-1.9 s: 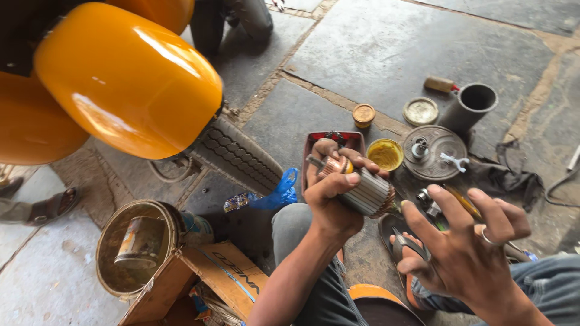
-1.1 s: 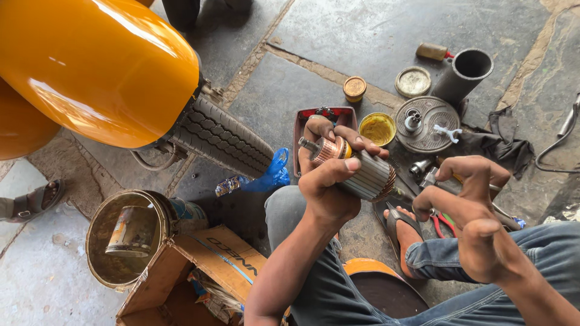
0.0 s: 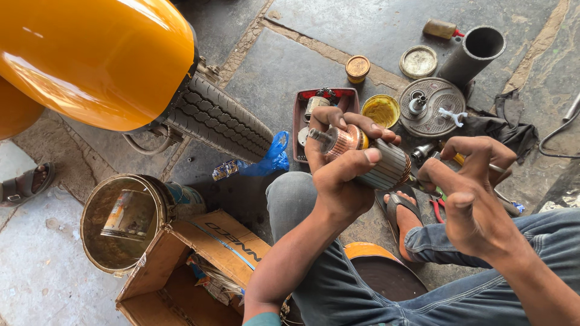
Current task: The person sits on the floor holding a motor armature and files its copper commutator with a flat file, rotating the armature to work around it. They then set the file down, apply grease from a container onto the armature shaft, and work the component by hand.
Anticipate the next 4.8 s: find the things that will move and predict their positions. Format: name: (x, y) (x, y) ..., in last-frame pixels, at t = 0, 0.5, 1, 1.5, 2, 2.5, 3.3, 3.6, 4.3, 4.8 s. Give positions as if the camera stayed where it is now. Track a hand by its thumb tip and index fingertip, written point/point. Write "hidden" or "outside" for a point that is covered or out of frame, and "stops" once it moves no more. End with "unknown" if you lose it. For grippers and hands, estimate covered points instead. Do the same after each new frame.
motor armature with copper commutator: (378, 163) (362, 167) (307, 165) (308, 186) (306, 193) (313, 158) (303, 141) (300, 137) (297, 138) (285, 137)
left hand: (366, 157)/(342, 129) (343, 158)/(326, 130) (292, 148)/(273, 135) (308, 185)/(288, 165) (303, 191)/(284, 170) (305, 151)/(287, 130) (287, 124)/(272, 113) (280, 122)/(266, 111) (277, 124)/(261, 115) (262, 124)/(245, 117)
right hand: (453, 197)/(424, 185) (524, 151)/(467, 134) (401, 140)/(398, 112) (374, 121)/(376, 120) (369, 114)/(369, 126) (447, 79)/(407, 99) (405, 155)/(354, 140) (388, 187)/(346, 159) (382, 181)/(344, 144) (365, 194)/(336, 168)

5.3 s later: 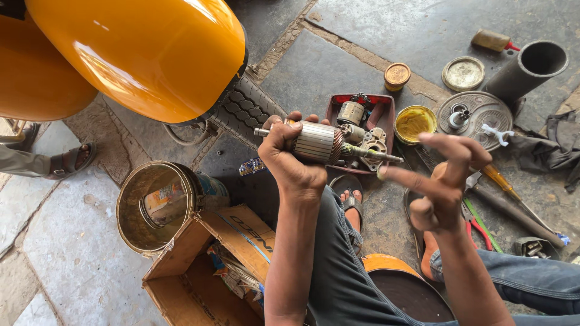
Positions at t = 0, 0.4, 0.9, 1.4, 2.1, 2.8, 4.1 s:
motor armature with copper commutator: (316, 143) (310, 142) (309, 142) (314, 143) (331, 147) (333, 149) (320, 139)
left hand: (295, 128)/(280, 122) (289, 127)/(275, 123) (288, 128)/(276, 122) (294, 128)/(279, 120) (317, 132)/(298, 120) (318, 138)/(299, 120) (296, 123)/(291, 123)
right hand: (414, 205)/(384, 169) (406, 202)/(388, 163) (409, 184)/(399, 151) (409, 196)/(391, 157) (382, 210)/(380, 165) (403, 188)/(396, 153) (422, 215)/(388, 169)

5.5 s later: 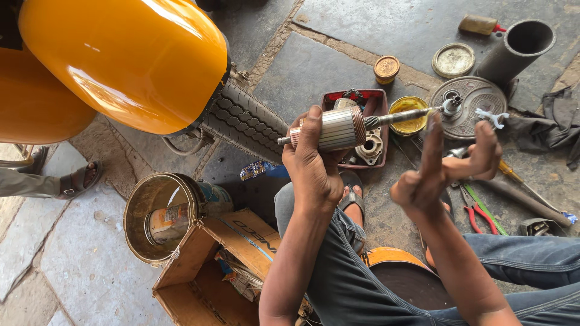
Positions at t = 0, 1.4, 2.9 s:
motor armature with copper commutator: (337, 129) (344, 127) (338, 172)
left hand: (311, 113)/(319, 112) (302, 113)/(337, 109) (273, 172)/(311, 172)
right hand: (413, 173)/(435, 119) (498, 157)/(435, 109) (400, 190)/(388, 157)

